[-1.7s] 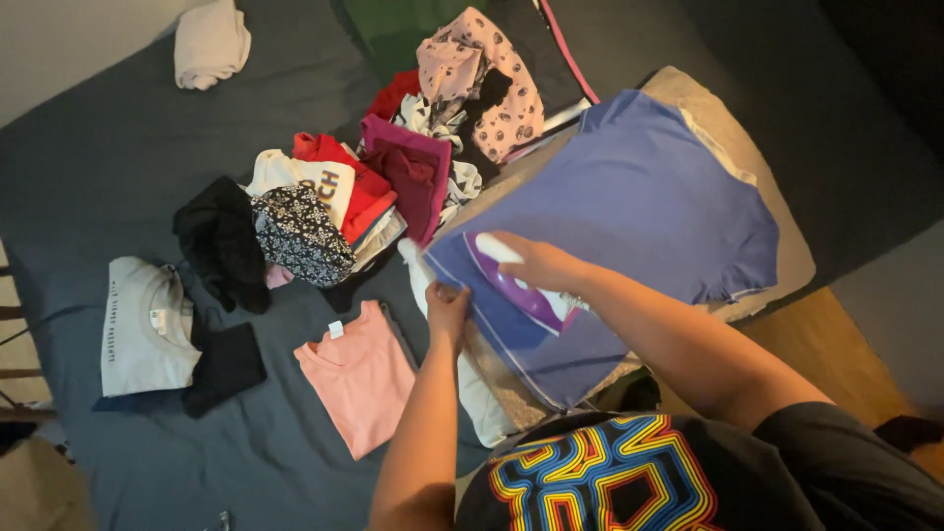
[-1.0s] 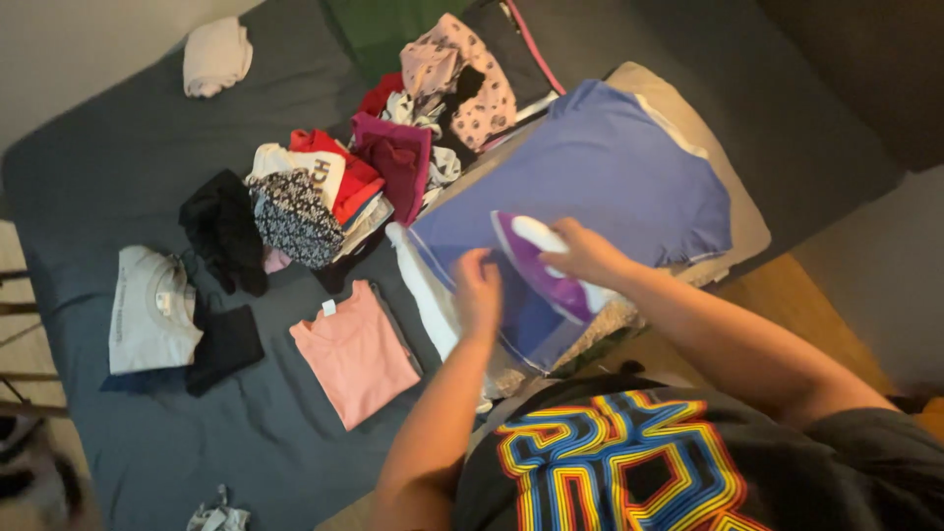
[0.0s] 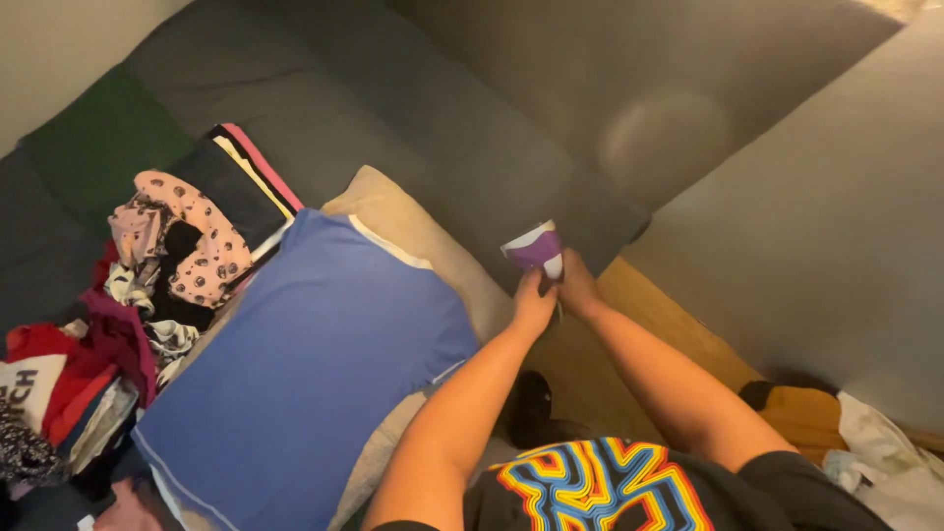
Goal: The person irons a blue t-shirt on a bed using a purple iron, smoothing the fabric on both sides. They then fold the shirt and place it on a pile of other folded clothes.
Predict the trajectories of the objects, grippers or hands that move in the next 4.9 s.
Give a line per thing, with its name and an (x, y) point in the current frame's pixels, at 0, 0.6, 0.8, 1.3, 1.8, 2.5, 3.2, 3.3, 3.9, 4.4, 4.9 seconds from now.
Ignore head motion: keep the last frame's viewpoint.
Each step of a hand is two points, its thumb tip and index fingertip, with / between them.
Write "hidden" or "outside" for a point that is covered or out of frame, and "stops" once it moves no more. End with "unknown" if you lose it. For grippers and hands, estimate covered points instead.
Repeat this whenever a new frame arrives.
purple and white iron: (537, 251) (525, 249) (518, 279) stops
blue t-shirt with white lettering: (302, 361) (302, 361) (302, 361) (282, 388) (201, 454) (133, 525) outside outside (104, 472) (194, 396) (227, 388)
left hand: (556, 287)/(541, 266) (544, 295)/(529, 267) (528, 326)/(520, 295) (448, 388)/(442, 348) (369, 389)/(335, 368) (293, 407)/(280, 389) (182, 460)/(156, 437) (250, 459)/(221, 431) (24, 442)/outside (251, 461)/(256, 452) (318, 439)/(324, 434)
right hand: (544, 278)/(555, 262) (534, 275)/(546, 257) (531, 292)/(549, 280) (455, 353)/(448, 333) (368, 359)/(347, 326) (307, 406)/(283, 379) (303, 380)/(289, 373) (266, 422)/(252, 417) (231, 313)/(173, 311) (394, 388)/(379, 357) (452, 373)/(430, 352)

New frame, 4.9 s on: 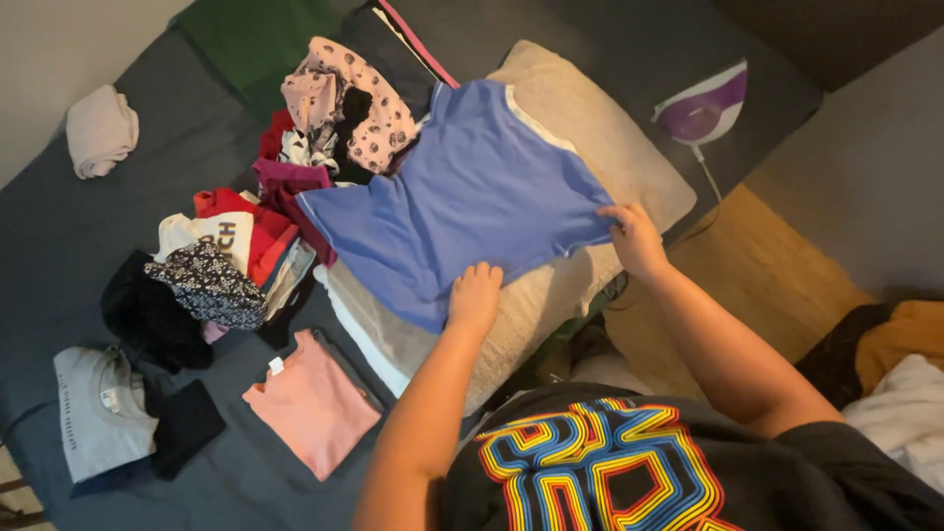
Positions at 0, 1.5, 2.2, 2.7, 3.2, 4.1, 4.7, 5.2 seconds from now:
blue t-shirt with white lettering: (454, 204) (465, 199) (483, 179) (500, 174) (516, 174) (502, 175) (500, 182) (519, 176)
left hand: (489, 284)/(494, 281) (464, 276)/(465, 250) (461, 302)/(445, 266) (463, 270)/(448, 232) (441, 283)/(435, 273) (449, 291)/(439, 287) (411, 320)/(412, 318) (449, 251)/(448, 223)
right hand: (617, 233)/(597, 211) (623, 177)/(630, 158) (477, 277)/(458, 269) (506, 256)/(503, 261) (496, 228)/(505, 220) (440, 266)/(440, 255) (423, 282)/(414, 261) (508, 272)/(500, 263)

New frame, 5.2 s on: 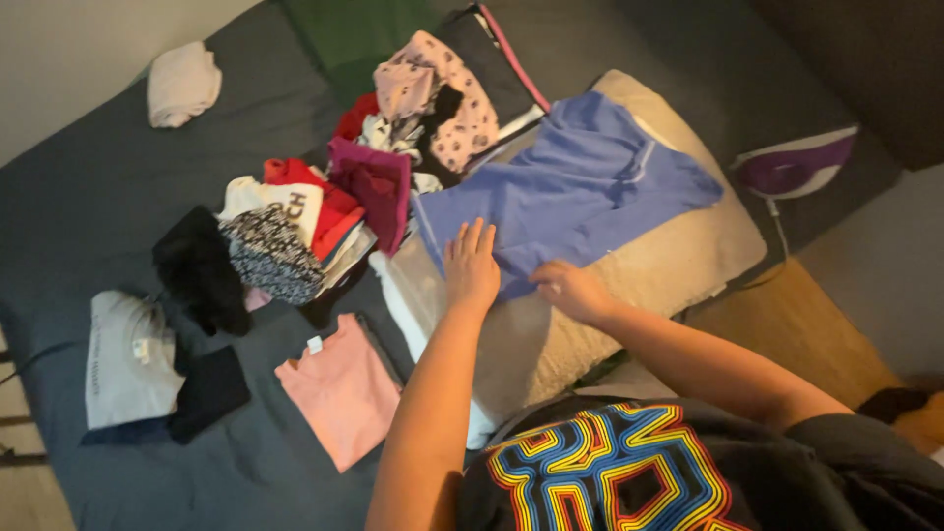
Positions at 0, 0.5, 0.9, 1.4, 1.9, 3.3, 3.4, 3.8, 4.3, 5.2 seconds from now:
blue t-shirt with white lettering: (563, 195) (534, 196) (540, 179) (589, 182) (571, 208) (546, 229) (552, 223) (551, 224) (543, 258) (527, 262)
left hand: (487, 259)/(489, 232) (513, 304)/(504, 292) (479, 274)/(472, 268) (512, 322)/(516, 314) (487, 277)/(462, 280) (452, 370)/(442, 374) (451, 368)/(441, 371) (502, 322)/(500, 311) (654, 292)/(656, 283) (605, 257)/(590, 245)
right hand: (542, 288)/(535, 279) (647, 175)/(656, 154) (701, 131)/(704, 111) (747, 196)/(741, 189) (700, 177)/(703, 161) (455, 321)/(445, 316) (461, 320)/(444, 310) (616, 287)/(607, 271) (713, 261)/(717, 248) (648, 229)/(648, 216)

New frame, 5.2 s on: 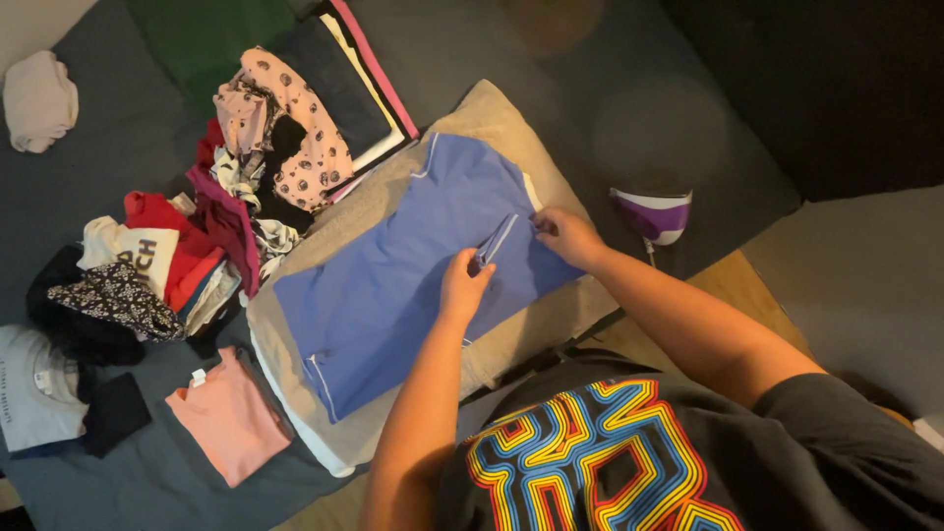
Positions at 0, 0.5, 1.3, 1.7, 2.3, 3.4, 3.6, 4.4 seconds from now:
blue t-shirt with white lettering: (420, 273) (453, 262) (442, 284) (439, 281) (458, 284) (449, 276) (434, 285) (426, 277)
left hand: (493, 269)/(480, 255) (433, 247)/(439, 231) (403, 256)/(391, 240) (383, 278)/(368, 267) (429, 330)/(422, 313) (319, 352)/(302, 334) (307, 330)/(291, 329) (325, 357)/(316, 351)
right hand: (537, 238)/(537, 224) (534, 193)/(530, 182) (483, 171)/(495, 166) (507, 176)/(501, 156) (574, 245)/(567, 236) (437, 309)/(429, 311) (413, 297)/(406, 305) (399, 307)/(391, 295)

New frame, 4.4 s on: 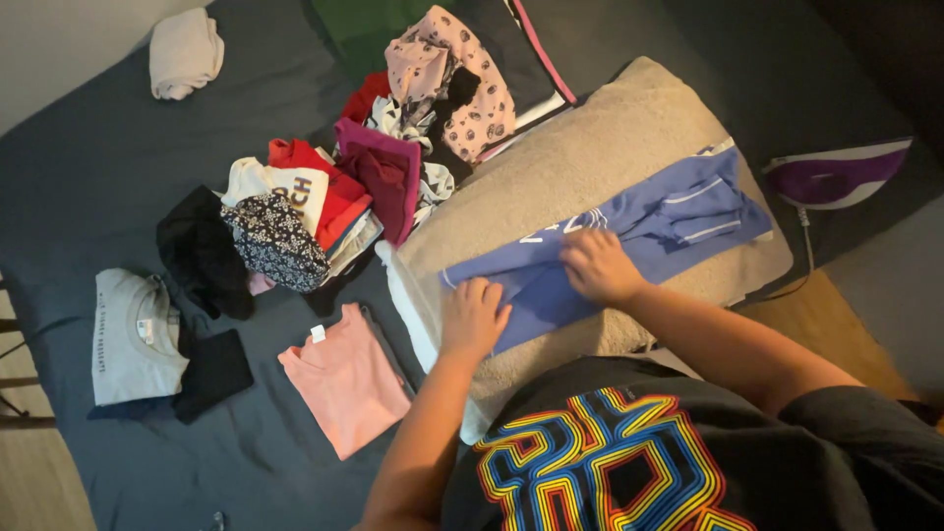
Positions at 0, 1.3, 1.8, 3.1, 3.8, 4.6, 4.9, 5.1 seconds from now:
blue t-shirt with white lettering: (597, 236) (595, 252) (577, 237) (599, 234) (606, 230) (617, 215) (614, 236) (599, 281)
left hand: (501, 304)/(494, 296) (477, 258)/(471, 251) (446, 299)/(440, 293) (547, 268)/(538, 260) (572, 206)/(562, 201) (662, 287)/(666, 257) (566, 266)/(565, 253) (546, 281)/(541, 283)
right hand: (569, 264)/(565, 250) (586, 222)/(587, 208) (585, 257)/(577, 253) (650, 213)/(647, 194) (629, 239)/(621, 204) (651, 176)/(596, 198) (645, 207)/(598, 225) (639, 207)/(595, 227)

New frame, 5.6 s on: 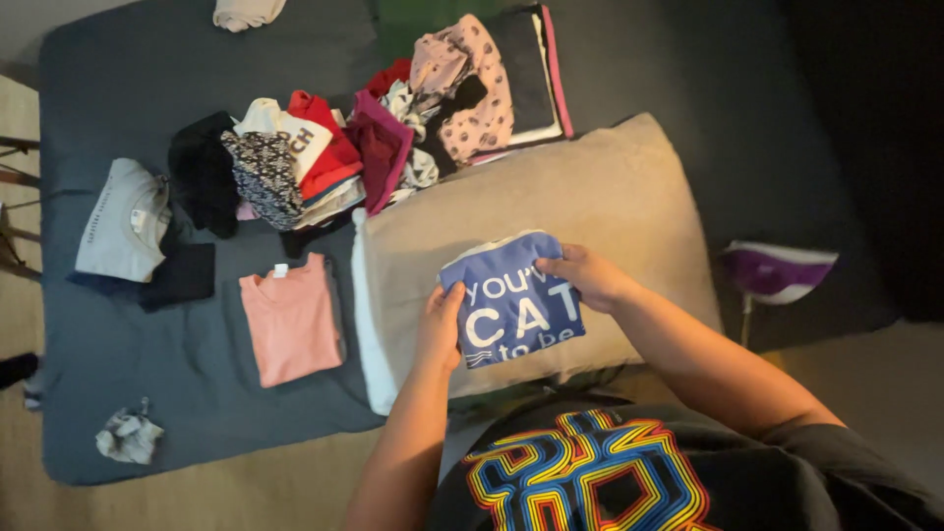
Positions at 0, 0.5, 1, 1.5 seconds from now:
blue t-shirt with white lettering: (513, 299) (451, 341) (383, 371) (302, 280)
left hand: (464, 283)/(465, 285) (403, 309)/(406, 305) (336, 341)/(336, 339) (277, 318)/(280, 318)
right hand: (540, 267)/(536, 264) (485, 303)/(485, 310) (405, 329)/(412, 325) (336, 303)/(342, 295)

